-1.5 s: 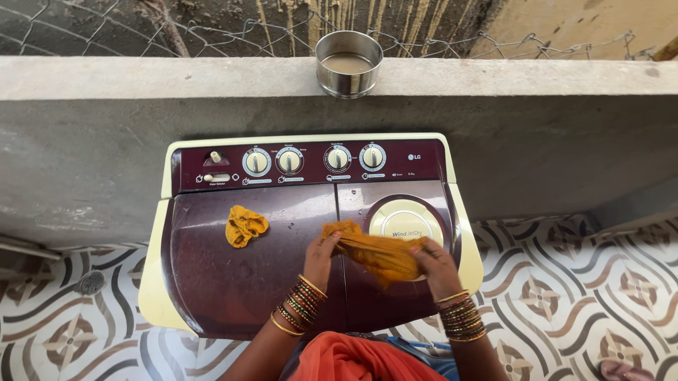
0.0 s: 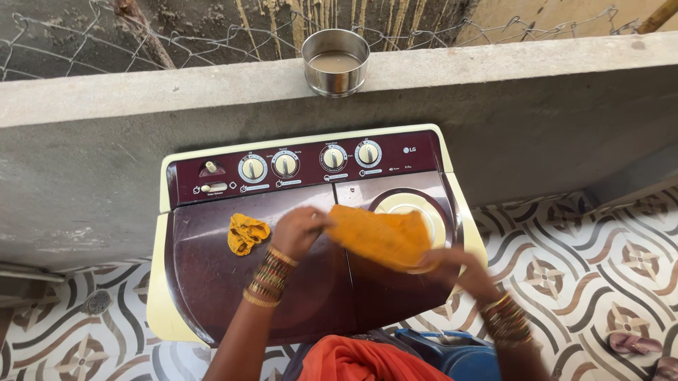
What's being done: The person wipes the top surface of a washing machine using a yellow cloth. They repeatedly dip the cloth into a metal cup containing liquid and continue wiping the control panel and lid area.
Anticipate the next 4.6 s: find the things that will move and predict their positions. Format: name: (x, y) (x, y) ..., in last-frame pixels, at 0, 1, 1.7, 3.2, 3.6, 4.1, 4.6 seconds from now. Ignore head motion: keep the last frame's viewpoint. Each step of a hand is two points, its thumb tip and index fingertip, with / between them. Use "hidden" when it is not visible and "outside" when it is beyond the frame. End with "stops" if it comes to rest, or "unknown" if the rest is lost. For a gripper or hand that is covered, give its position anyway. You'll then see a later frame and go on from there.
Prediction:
yellow cloth: (381, 238) (368, 258) (388, 244) (359, 260) (368, 266) (379, 265) (414, 228)
left hand: (324, 227)/(330, 225) (338, 277)/(332, 276) (357, 281)/(360, 278) (349, 273)/(339, 261) (344, 272)/(345, 267) (368, 272)/(355, 242) (404, 247)/(403, 230)
right hand: (433, 274)/(424, 258) (404, 217)/(406, 222) (445, 242)/(442, 236) (379, 267)/(391, 267) (392, 259)/(391, 261) (398, 276)/(400, 259) (428, 233)/(431, 210)

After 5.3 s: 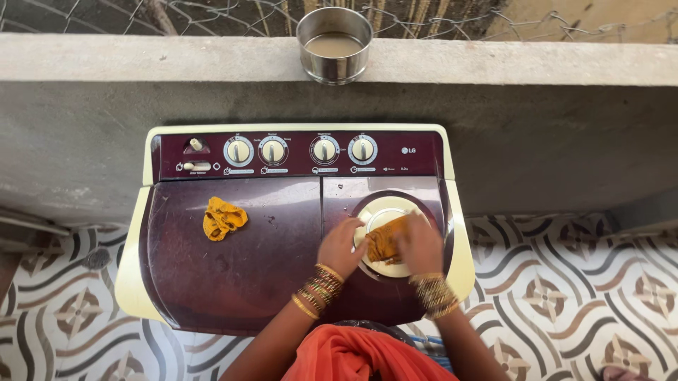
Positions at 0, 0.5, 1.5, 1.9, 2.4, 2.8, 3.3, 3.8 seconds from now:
yellow cloth: (390, 239) (383, 190) (317, 184) (321, 233) (377, 281) (314, 295) (391, 295) (367, 309)
left hand: (367, 239)/(361, 224) (328, 246)/(316, 213) (305, 231)/(298, 210) (295, 228)/(295, 207) (304, 233)/(300, 214) (321, 259)/(320, 222) (323, 261)/(323, 224) (328, 260)/(327, 222)
right hand: (397, 231)/(409, 212) (367, 199)/(383, 174) (308, 198)/(313, 172) (308, 248)/(311, 221) (365, 292)/(377, 266) (299, 316)/(303, 288) (375, 308)/(393, 287) (347, 320)/(358, 299)

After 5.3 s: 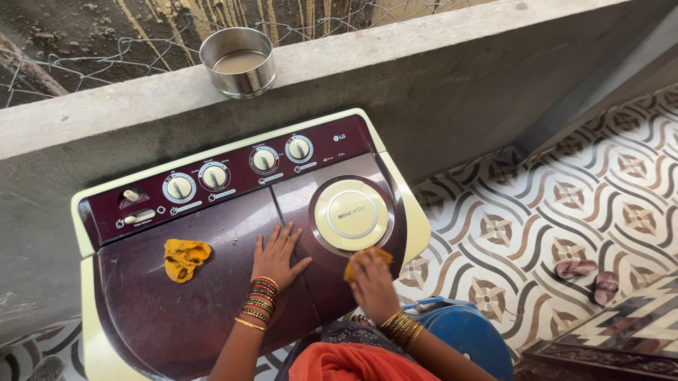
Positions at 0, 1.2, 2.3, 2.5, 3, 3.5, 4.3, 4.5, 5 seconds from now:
yellow cloth: (367, 262) (310, 202) (388, 228) (337, 223) (385, 220) (319, 217) (293, 203) (313, 186) (369, 166)
right hand: (352, 281)/(353, 255) (297, 220)/(314, 186) (364, 250)/(389, 216) (315, 265)/(333, 217) (379, 233)/(387, 211) (302, 250)/(313, 206) (288, 219)/(289, 198) (317, 193)/(314, 175) (365, 168)/(374, 164)

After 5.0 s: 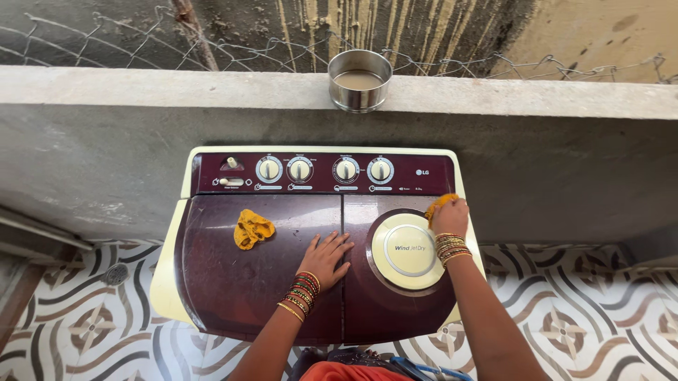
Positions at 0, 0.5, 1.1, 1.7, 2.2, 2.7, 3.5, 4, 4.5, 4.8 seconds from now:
yellow cloth: (442, 205) (350, 203) (348, 235) (344, 222) (350, 307) (385, 321) (361, 326) (382, 331) (443, 314) (470, 304)
left hand: (348, 265)/(350, 243) (346, 257)/(338, 233) (339, 251)/(337, 234) (331, 252)/(333, 236) (339, 258)/(333, 239) (363, 289)/(357, 253) (360, 285)/(358, 254) stops
right hand: (436, 206)/(447, 205) (349, 215)/(346, 207) (353, 247)/(354, 242) (345, 229)/(338, 222) (338, 330)/(336, 315) (347, 345)/(377, 319) (325, 359)/(347, 327) (342, 335)/(385, 333) (425, 313)/(454, 313) (456, 299)/(481, 301)

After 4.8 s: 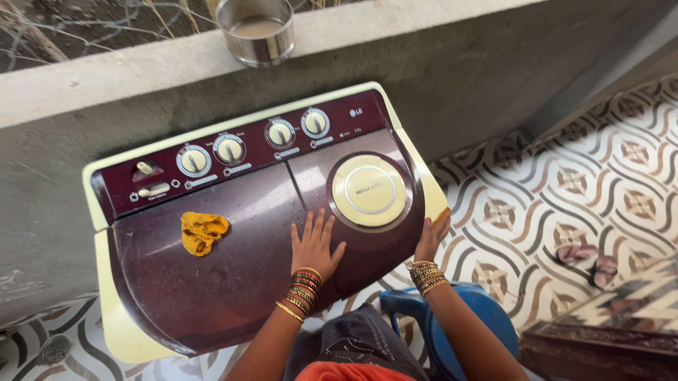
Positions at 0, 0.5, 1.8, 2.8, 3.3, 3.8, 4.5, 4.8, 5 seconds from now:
yellow cloth: (442, 217) (439, 196) (417, 158) (407, 141) (426, 215) (428, 200) (351, 146) (312, 170) (339, 152)
left hand: (344, 243)/(330, 216) (346, 243)/(332, 215) (353, 243)/(337, 218) (375, 226)/(350, 200) (371, 223)/(346, 198) (372, 223)/(348, 198) stops
right hand: (430, 218)/(449, 211) (439, 186)/(435, 179) (406, 194)/(412, 157) (392, 167)/(398, 137) (407, 261)/(417, 216) (408, 235)/(418, 200) (325, 179)/(334, 149) (310, 202)/(296, 180) (339, 173)/(330, 152)

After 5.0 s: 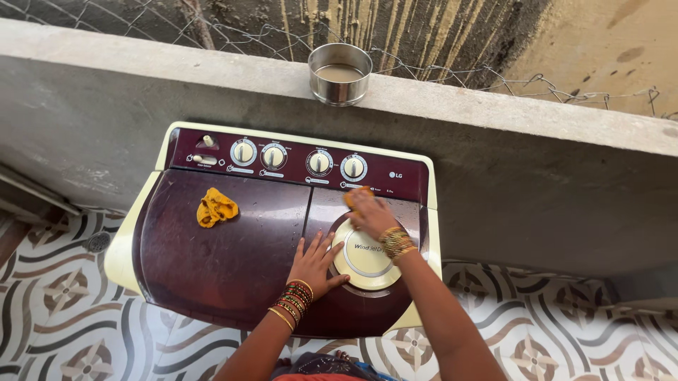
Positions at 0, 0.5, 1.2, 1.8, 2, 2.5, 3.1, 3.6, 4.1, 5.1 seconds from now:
yellow cloth: (358, 197) (421, 232) (424, 228) (433, 262) (433, 277) (429, 206) (442, 265) (438, 258) (433, 216) (332, 304)
left hand: (349, 277)/(340, 242) (350, 278)/(341, 242) (350, 277)/(341, 242) (350, 276)/(341, 242) (350, 276)/(342, 242) (350, 275)/(342, 242) (350, 274)/(342, 242) (351, 275)/(343, 242) (351, 276)/(342, 244) (333, 265)/(332, 244)
right hand: (346, 215)/(352, 193) (414, 241)/(423, 219) (400, 236)/(424, 217) (400, 290)/(429, 260) (395, 317)/(426, 279) (409, 223)/(428, 203) (423, 287)/(443, 263) (407, 287)/(433, 256) (409, 239)/(428, 214) (290, 349)/(312, 299)

